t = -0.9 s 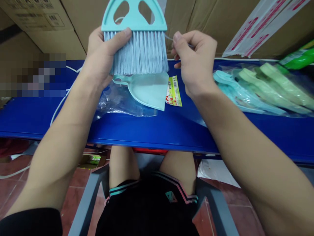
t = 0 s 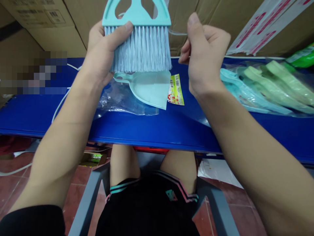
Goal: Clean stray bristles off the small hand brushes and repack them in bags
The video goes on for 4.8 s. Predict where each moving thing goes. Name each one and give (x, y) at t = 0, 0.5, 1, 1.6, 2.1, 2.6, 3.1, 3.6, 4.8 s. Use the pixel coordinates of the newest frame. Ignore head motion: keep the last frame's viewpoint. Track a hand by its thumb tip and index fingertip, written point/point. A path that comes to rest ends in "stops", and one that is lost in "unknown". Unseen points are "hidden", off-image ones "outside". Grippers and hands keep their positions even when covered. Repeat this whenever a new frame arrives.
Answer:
small turquoise hand brush: (138, 27) (136, 26) (136, 25) (133, 22) (133, 23) (135, 25) stops
left hand: (133, 32)/(130, 23) (126, 27)/(126, 22) (126, 28)/(126, 21) (123, 23)/(124, 17) (118, 24)/(125, 18) (124, 27)/(125, 22) (125, 28)/(126, 22) (125, 27)/(126, 23) (123, 29)/(125, 22)
right hand: (185, 9)/(183, 53) (180, 8)/(181, 46) (176, 28)/(177, 37) (175, 33)/(178, 34) (167, 45)/(167, 53) (163, 45)/(168, 56) (162, 46)/(168, 60) (161, 50)/(166, 57) (162, 52)/(167, 58)

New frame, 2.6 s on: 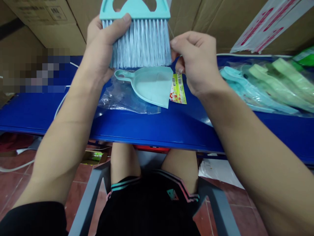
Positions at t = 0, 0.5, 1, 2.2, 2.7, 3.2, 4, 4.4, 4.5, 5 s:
left hand: (125, 22)/(126, 16) (127, 23)/(128, 16) (126, 23)/(128, 17) (124, 25)/(126, 17) (126, 21)/(126, 15) (125, 21)/(126, 15) (126, 23)/(127, 19) (125, 21)/(126, 15) (124, 19)/(125, 15) (119, 17)/(124, 11)
right hand: (165, 41)/(170, 52) (164, 43)/(170, 57) (164, 47)/(168, 54) (164, 48)/(170, 54) (164, 45)/(171, 52) (163, 42)/(170, 56) (172, 37)/(173, 48) (184, 13)/(182, 52) outside/(184, 54) outside/(185, 53)

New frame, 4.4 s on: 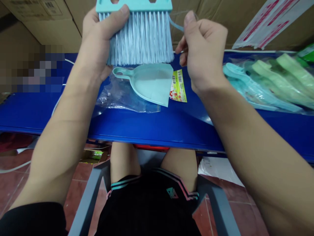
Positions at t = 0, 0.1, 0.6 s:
left hand: (122, 14)/(122, 8) (121, 13)/(122, 8) (116, 10)/(120, 4)
right hand: (184, 5)/(183, 48) outside/(184, 50) outside/(186, 49)

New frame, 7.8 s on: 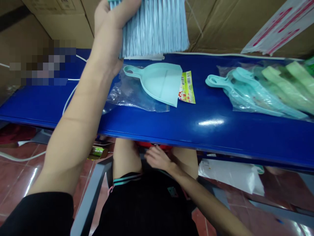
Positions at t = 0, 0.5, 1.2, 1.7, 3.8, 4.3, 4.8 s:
small turquoise hand brush: (151, 10) (154, 12) (178, 21) (187, 6) (170, 24) (161, 40) (199, 2)
left hand: outside (154, 24)/(153, 20) (154, 32)/(158, 27) (146, 21)/outside unknown
right hand: (140, 159)/(141, 153) (188, 35)/(158, 43) (228, 15)/(214, 20) (234, 9)/(227, 10) (207, 37)/(203, 29) (198, 44)/(197, 32) (232, 22)/(238, 16)

